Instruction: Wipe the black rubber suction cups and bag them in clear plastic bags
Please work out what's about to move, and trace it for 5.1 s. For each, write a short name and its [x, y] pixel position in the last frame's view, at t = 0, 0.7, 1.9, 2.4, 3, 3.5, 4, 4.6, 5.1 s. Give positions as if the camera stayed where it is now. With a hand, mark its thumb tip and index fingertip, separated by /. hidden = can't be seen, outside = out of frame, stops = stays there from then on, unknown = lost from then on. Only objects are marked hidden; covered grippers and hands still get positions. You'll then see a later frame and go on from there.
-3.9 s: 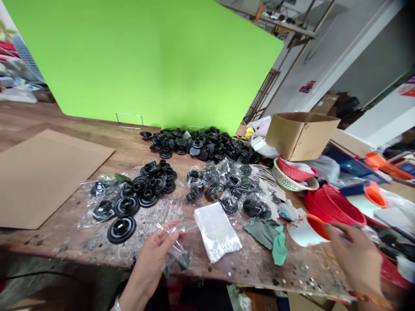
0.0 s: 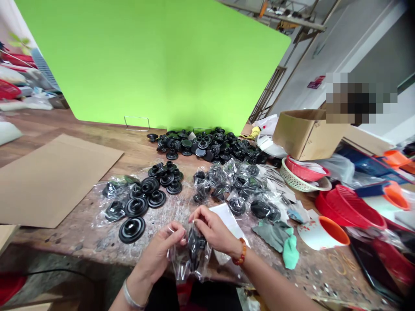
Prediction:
clear plastic bag: [191, 255] [200, 189] hidden hidden hidden hidden hidden hidden hidden
black rubber suction cup: [195, 244] [199, 192] hidden hidden hidden hidden hidden hidden hidden
clear plastic bag: hidden [175, 238] [191, 265] [175, 257] [179, 246] [172, 270] [186, 242] [177, 251] [174, 258]
black rubber suction cup: [156, 199] [156, 199] [156, 199] [173, 217] [170, 213] [177, 233] [178, 232] [175, 228] [173, 233]
left hand: [185, 230]/[181, 235] [166, 217]/[167, 225] [173, 229]/[172, 241] [162, 230]/[159, 240] [176, 237]/[179, 239] [172, 224]/[170, 228] [173, 224]/[172, 225] [168, 228]/[168, 227] [169, 220]/[168, 216]
right hand: [196, 222]/[194, 225] [205, 180]/[202, 181] [192, 231]/[200, 243] [178, 207]/[171, 206] [173, 207]/[176, 203] [179, 216]/[181, 225] [184, 218]/[185, 222] [181, 220]/[181, 225] [184, 217]/[182, 223]

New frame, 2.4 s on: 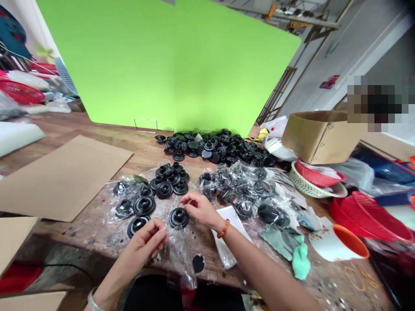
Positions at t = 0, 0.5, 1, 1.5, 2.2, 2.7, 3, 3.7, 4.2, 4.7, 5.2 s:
clear plastic bag: [181, 257] [185, 246] [177, 269] [191, 243] [183, 251] [180, 258] [183, 253] hidden hidden hidden hidden
black rubber suction cup: [178, 218] [175, 213] [182, 234] [184, 232] [181, 227] [178, 233] [182, 249] hidden hidden hidden hidden
left hand: [168, 230]/[165, 239] [182, 237]/[185, 240] [178, 224]/[176, 228] [179, 224]/[178, 225] [174, 228]/[174, 227] [175, 220]/[174, 216] [176, 228]/[172, 236] unknown
right hand: [184, 208]/[177, 207] [180, 207]/[182, 203] [185, 216]/[187, 226] [190, 219]/[191, 223] [186, 221]/[187, 226] [190, 218]/[188, 224] [191, 225]/[192, 230] [248, 189]/[249, 181] [230, 243]/[229, 248] [231, 234]/[228, 238] [230, 241]/[229, 249]

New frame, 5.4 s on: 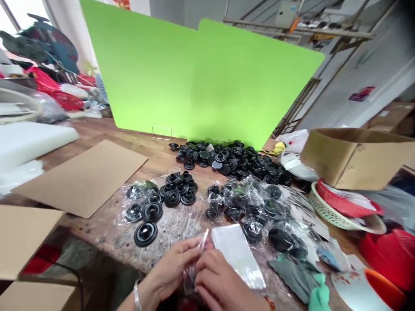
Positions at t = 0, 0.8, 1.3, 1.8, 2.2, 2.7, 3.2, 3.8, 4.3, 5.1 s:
clear plastic bag: [196, 263] [188, 265] [189, 272] [175, 270] [179, 248] [187, 251] [183, 263] [190, 262] [196, 260] [246, 194]
black rubber suction cup: [145, 233] [178, 229] [185, 230] [184, 232] [191, 207] [191, 231] [185, 240] [186, 242] [195, 261] [248, 197]
left hand: [208, 248]/[214, 248] [189, 252]/[183, 256] [192, 243]/[189, 253] [172, 252]/[168, 257] [178, 243]/[179, 247] [189, 233]/[188, 235] [184, 228]/[182, 232] [184, 226]/[182, 230] [189, 241]/[185, 246] [197, 244]/[202, 229]
right hand: [199, 287]/[195, 292] [182, 223]/[176, 225] [199, 241]/[203, 256] [192, 230]/[187, 240] [195, 209]/[192, 203] [192, 223]/[194, 224] [193, 237]/[196, 242] [197, 231]/[193, 234] [203, 235]/[193, 231] [256, 188]/[258, 193]

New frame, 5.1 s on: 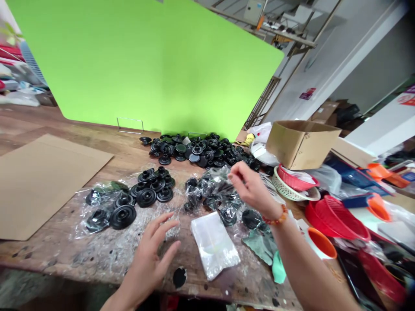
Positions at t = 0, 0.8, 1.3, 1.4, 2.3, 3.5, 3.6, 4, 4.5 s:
clear plastic bag: hidden hidden [213, 262] [207, 263] [134, 246] [162, 257] [160, 254] [168, 247] [172, 254]
black rubber suction cup: [146, 197] [146, 197] [146, 197] [146, 197] [150, 218] [171, 232] [168, 233] [163, 221] [166, 221]
left hand: [175, 240]/[179, 225] [184, 252]/[190, 252] [199, 286]/[212, 260] [200, 292]/[206, 252] [127, 224]/[122, 241] [157, 239]/[153, 255] [155, 237]/[149, 255] [167, 240]/[169, 244] [166, 242]/[172, 242]
right hand: [229, 176]/[231, 181] [211, 255]/[211, 257] [216, 265]/[210, 271] [211, 264]/[199, 263] [151, 218]/[144, 215] [180, 226]/[170, 225] [177, 229]/[163, 226] [168, 212]/[174, 211] [170, 214]/[177, 219]

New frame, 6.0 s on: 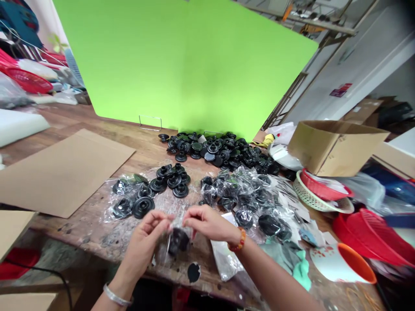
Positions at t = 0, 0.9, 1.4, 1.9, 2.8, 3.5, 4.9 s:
clear plastic bag: hidden hidden [224, 248] [223, 249] [163, 243] [178, 256] [173, 246]
black rubber suction cup: [180, 190] [180, 190] [180, 190] [180, 190] [178, 190] [172, 215] [176, 216]
left hand: [168, 220]/[166, 220] [175, 222]/[172, 223] [224, 280]/[232, 277] [217, 278]/[231, 276] [161, 221]/[156, 237] [176, 234]/[175, 220] [174, 229]/[176, 231]
right hand: [184, 218]/[185, 225] [213, 217]/[210, 222] [227, 247]/[223, 252] [227, 252]/[225, 253] [181, 192]/[176, 188] [175, 240]/[178, 234] [180, 208]/[184, 211]

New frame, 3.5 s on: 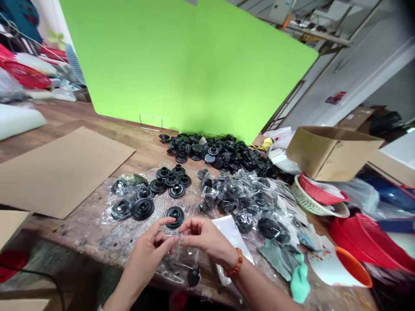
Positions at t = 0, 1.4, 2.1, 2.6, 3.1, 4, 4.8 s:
clear plastic bag: [180, 259] [175, 249] [184, 259] [186, 254] [175, 286] [180, 272] [182, 263]
black rubber suction cup: [174, 217] [178, 218] [188, 227] [187, 218] [190, 243] [181, 243] [178, 239]
left hand: [178, 236]/[176, 222] [176, 232]/[178, 234] [180, 232]/[179, 234] [182, 236]/[183, 237] [185, 236]/[182, 240] [180, 226]/[177, 226] [178, 226]/[176, 227]
right hand: [178, 242]/[180, 237] [183, 210]/[186, 214] [194, 213]/[192, 214] [193, 221]/[191, 209] [193, 238]/[188, 228] [183, 230]/[189, 231] [188, 229]/[192, 232]

